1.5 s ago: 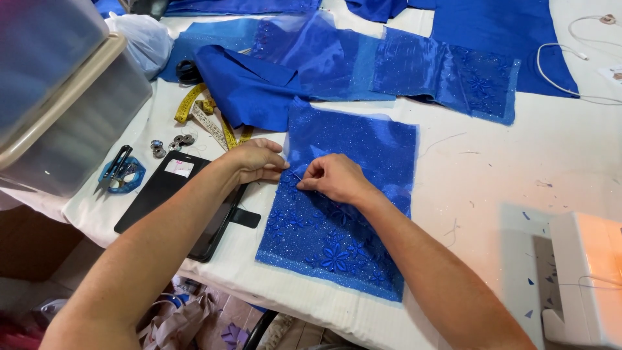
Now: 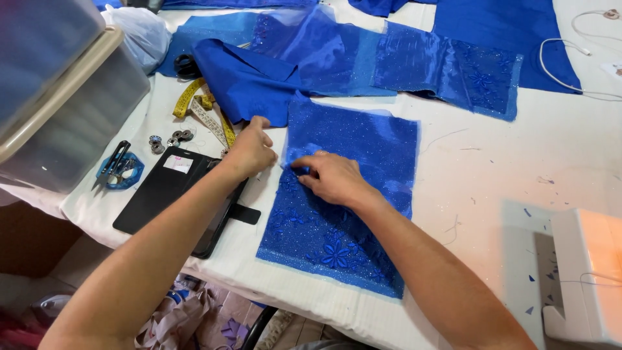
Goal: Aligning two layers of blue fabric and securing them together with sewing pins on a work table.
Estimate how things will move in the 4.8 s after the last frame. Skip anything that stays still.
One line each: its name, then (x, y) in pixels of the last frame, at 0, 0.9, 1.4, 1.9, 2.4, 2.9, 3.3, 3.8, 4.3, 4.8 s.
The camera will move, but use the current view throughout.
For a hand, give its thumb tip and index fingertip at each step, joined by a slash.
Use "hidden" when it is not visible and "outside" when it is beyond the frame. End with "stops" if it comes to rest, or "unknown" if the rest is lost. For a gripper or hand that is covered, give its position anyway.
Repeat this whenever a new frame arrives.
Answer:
folded plain royal blue cloth scrap: (246, 83) (246, 83) (244, 74) (254, 73) (247, 79) stops
left hand: (277, 160)/(268, 126) (324, 219)/(297, 177) (282, 117)/(284, 105) (272, 108)/(274, 108) (300, 100)/(288, 95) (293, 102)/(295, 96) (287, 101)/(286, 90) (353, 183)/(356, 151) (346, 154)/(334, 122) (357, 151)/(346, 121)
right hand: (302, 177)/(290, 166) (284, 146)/(285, 134) (304, 141)/(300, 131) (296, 144)/(296, 126) (298, 138)/(300, 120) (306, 153)/(317, 126) (346, 124)/(348, 104) (349, 179)/(351, 155) (357, 147)/(375, 121) (418, 128)/(425, 115)

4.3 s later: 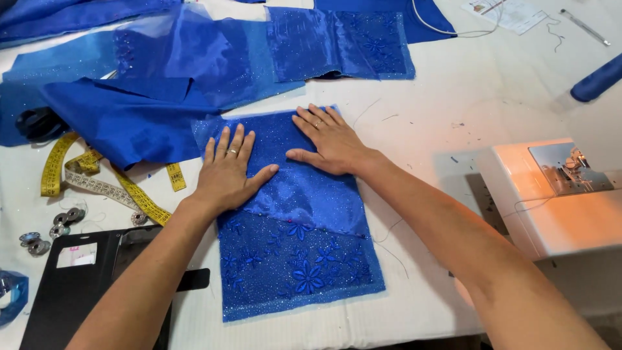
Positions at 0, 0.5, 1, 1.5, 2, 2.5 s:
left hand: (278, 167)/(252, 135) (288, 159)/(264, 130) (331, 169)/(321, 140) (318, 160)/(312, 146) (322, 162)/(315, 145) (270, 117)/(254, 99)
right hand: (286, 155)/(294, 119) (338, 112)/(340, 98) (323, 120)/(328, 111) (312, 124)/(314, 118) (317, 115)/(321, 105) (288, 125)/(306, 117)

